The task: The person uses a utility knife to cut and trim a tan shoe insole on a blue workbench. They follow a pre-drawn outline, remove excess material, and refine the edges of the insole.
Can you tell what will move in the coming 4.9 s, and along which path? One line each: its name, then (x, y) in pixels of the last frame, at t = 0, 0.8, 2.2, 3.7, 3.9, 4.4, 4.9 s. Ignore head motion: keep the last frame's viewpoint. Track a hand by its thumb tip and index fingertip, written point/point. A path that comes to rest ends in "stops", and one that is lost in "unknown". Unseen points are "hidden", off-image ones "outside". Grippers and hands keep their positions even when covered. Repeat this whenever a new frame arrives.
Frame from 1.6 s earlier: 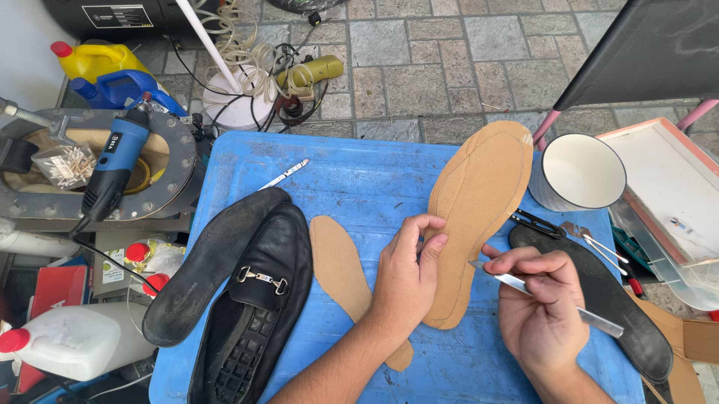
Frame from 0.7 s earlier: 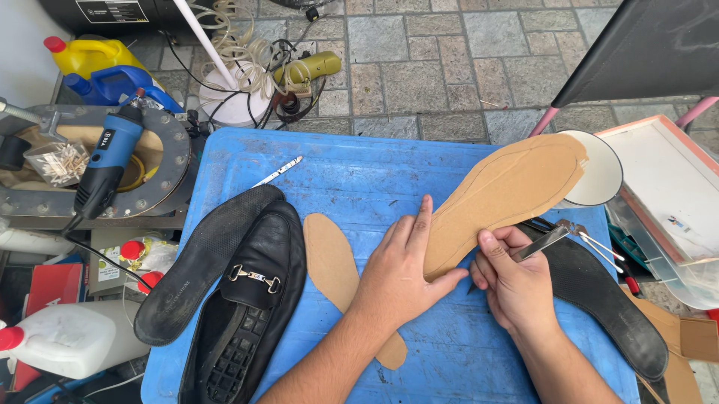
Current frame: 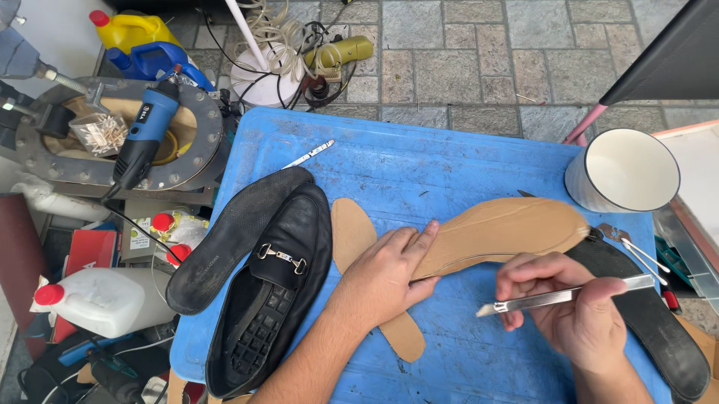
large tan cardboard insole with drawn outline: (483, 236) (504, 253) (489, 222) (449, 220) stops
silver utility knife: (562, 296) (502, 295) (582, 262) (508, 285) (508, 289) (510, 293) (513, 305)
left hand: (435, 284)/(434, 221) (440, 295)/(458, 244) (441, 273)/(434, 206) (480, 329)/(456, 241) (482, 321)/(452, 236) stops
right hand: (617, 278)/(516, 276) (465, 302)/(466, 291) (542, 266)/(546, 256) (478, 255)/(489, 256) (480, 261)/(490, 264) (482, 267)/(493, 269) (484, 278)/(497, 282)

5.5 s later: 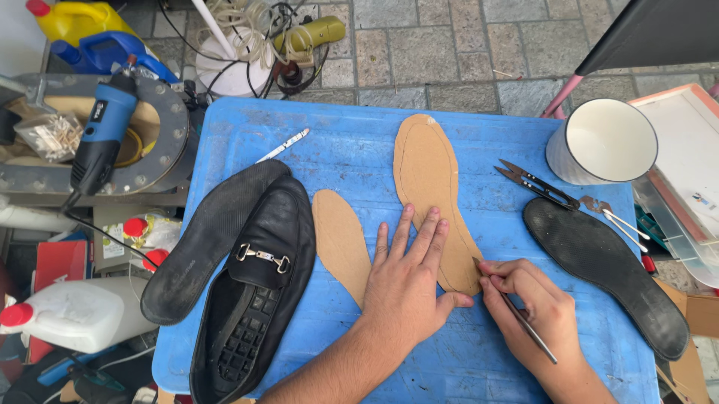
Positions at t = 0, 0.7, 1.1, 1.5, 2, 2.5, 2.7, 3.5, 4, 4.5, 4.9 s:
large tan cardboard insole with drawn outline: (431, 202) (433, 204) (435, 202) (421, 191) (421, 208) (387, 177) (393, 172) (411, 174) (411, 169) (365, 185) (442, 178)
silver utility knife: (517, 314) (517, 343) (526, 347) (586, 301) (477, 247) (499, 242) (488, 249) (472, 268) (459, 280) (516, 276) (507, 276)
left hand: (470, 304)/(438, 222) (473, 304)/(438, 222) (477, 303)/(440, 220) (456, 284)/(439, 222) (428, 264)/(406, 215) (393, 225)/(369, 191) (385, 222)/(391, 207) (432, 238)/(412, 222) (435, 235)/(408, 222) (431, 240)/(376, 197) (407, 231)/(442, 220)
right hand: (484, 283)/(499, 290) (486, 305)/(501, 310) (496, 311)/(510, 321) (545, 288)/(523, 271) (438, 275)/(449, 234) (444, 258)/(437, 249) (437, 266)/(430, 260) (425, 278)/(422, 277) (426, 279)/(430, 273) (458, 258)/(467, 248) (458, 265)/(458, 245)

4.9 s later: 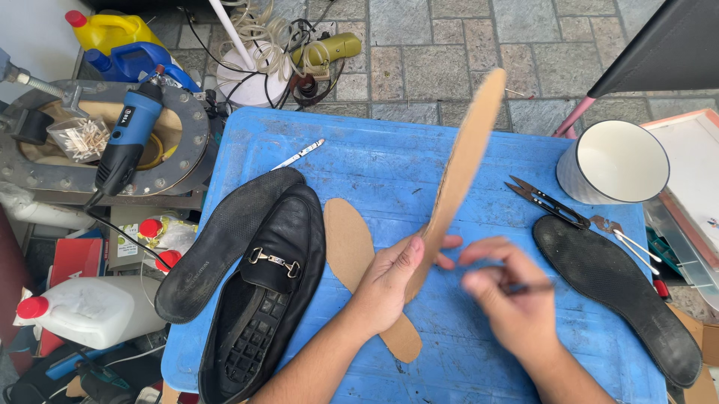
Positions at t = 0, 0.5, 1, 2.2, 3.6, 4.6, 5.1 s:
large tan cardboard insole with drawn outline: (455, 189) (498, 213) (486, 219) (456, 239) (512, 218) (499, 198) (503, 193)
silver utility knife: (517, 288) (549, 251) (541, 255) (514, 264) (587, 245) (529, 249) (525, 255)
left hand: (419, 238)/(453, 230) (441, 260)/(447, 260) (439, 260)/(445, 260) (425, 238)/(429, 232) (439, 259)/(445, 260) (440, 276)/(451, 276) (444, 273)/(451, 264)
right hand: (467, 275)/(468, 256) (496, 248)/(480, 243) (486, 251)/(470, 245) (459, 267)/(448, 264) (540, 227)/(527, 222) (484, 249)/(467, 243) (476, 263)/(464, 254)

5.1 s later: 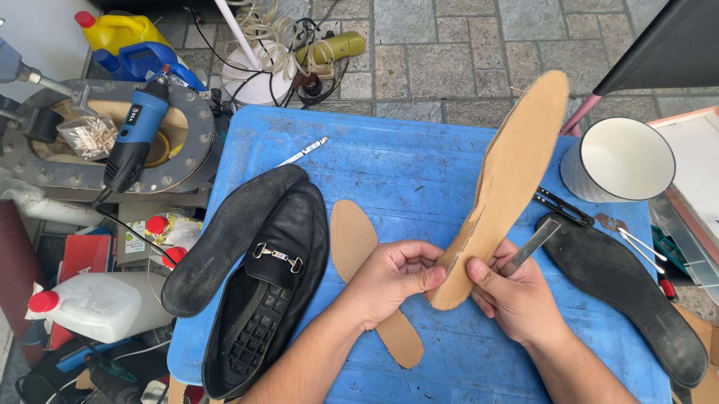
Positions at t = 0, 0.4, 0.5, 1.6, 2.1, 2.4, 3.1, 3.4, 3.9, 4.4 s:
large tan cardboard insole with drawn outline: (502, 191) (482, 202) (486, 196) (452, 255) (477, 243) (469, 257) (497, 238) (495, 236) (474, 248) (411, 216)
silver utility knife: (525, 252) (515, 247) (512, 250) (523, 258) (542, 258) (529, 258) (562, 241) (559, 240) (538, 239) (616, 273)
curved cardboard strip: hidden hidden (439, 241) (442, 360) stops
left hand: (443, 271)/(450, 262) (438, 264)/(447, 263) (438, 263)/(444, 265) (415, 255)/(424, 227) (441, 259)/(435, 242) (440, 260)/(442, 254) (435, 265)/(441, 255) (434, 260)/(442, 261) (439, 260)/(448, 254) (431, 250)/(416, 228)
right hand: (475, 261)/(463, 253) (472, 256)/(460, 253) (468, 256)/(458, 254) (487, 282)/(467, 277) (488, 263)/(476, 241) (483, 258)/(466, 254) (525, 232)/(500, 228) (524, 229)/(498, 226) (496, 234)/(481, 226) (611, 249)/(559, 224)

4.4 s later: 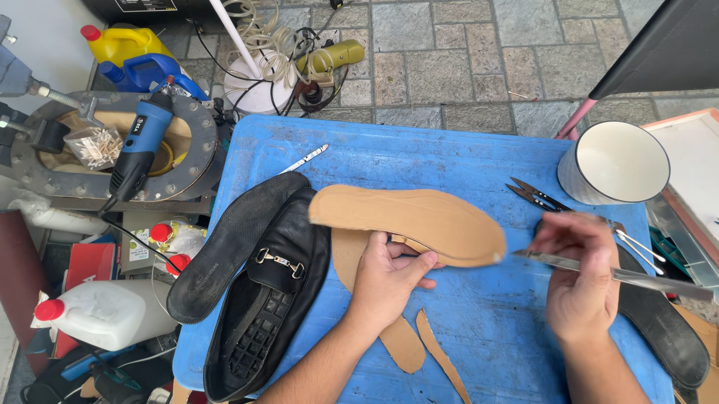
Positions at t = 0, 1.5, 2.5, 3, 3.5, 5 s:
large tan cardboard insole with drawn outline: (410, 220) (416, 226) (434, 208) (432, 201) (428, 200) (450, 204)
silver utility knife: (609, 273) (510, 316) (516, 290) (502, 308) (505, 315) (517, 277)
small plain tan cardboard insole: (351, 264) (351, 264) (358, 252) (359, 253) (359, 253) (365, 247)
left hand: (429, 253)/(415, 232) (422, 239)/(424, 253) (431, 256)/(433, 239) (436, 258)/(436, 246) stops
right hand: (603, 249)/(553, 225) (461, 299)/(467, 289) (477, 269)/(481, 265) (462, 270)/(474, 271) (465, 274)/(477, 281) (491, 257)/(489, 257)

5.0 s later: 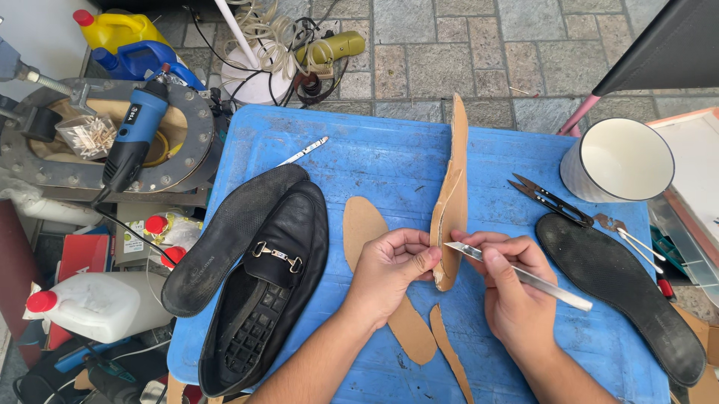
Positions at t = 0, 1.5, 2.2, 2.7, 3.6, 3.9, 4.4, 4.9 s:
large tan cardboard insole with drawn outline: (453, 200) (465, 191) (496, 203) (489, 199) (461, 184) (466, 191) (467, 198) (466, 198)
silver utility knife: (520, 275) (526, 294) (518, 276) (528, 279) (509, 290) (494, 299) (512, 261) (486, 266)
small plain tan cardboard insole: (365, 241) (367, 246) (367, 246) (365, 243) (394, 290) (402, 308) stops
thin cardboard strip: hidden (465, 195) hidden hidden (477, 190) (478, 219) (481, 275) (485, 342)
left hand: (436, 249)/(436, 244) (453, 283)/(450, 239) (434, 251)/(433, 245) (432, 252)/(430, 250) (425, 241)/(432, 242) (420, 237)/(417, 220) (436, 256)/(425, 240) (435, 314)/(445, 303)
right hand: (494, 254)/(492, 254) (497, 263)/(500, 261) (490, 253)/(486, 244) (502, 251)/(498, 257) (484, 271)/(481, 261) (461, 267)/(468, 261) (488, 235)/(474, 227) (444, 254)/(450, 237)

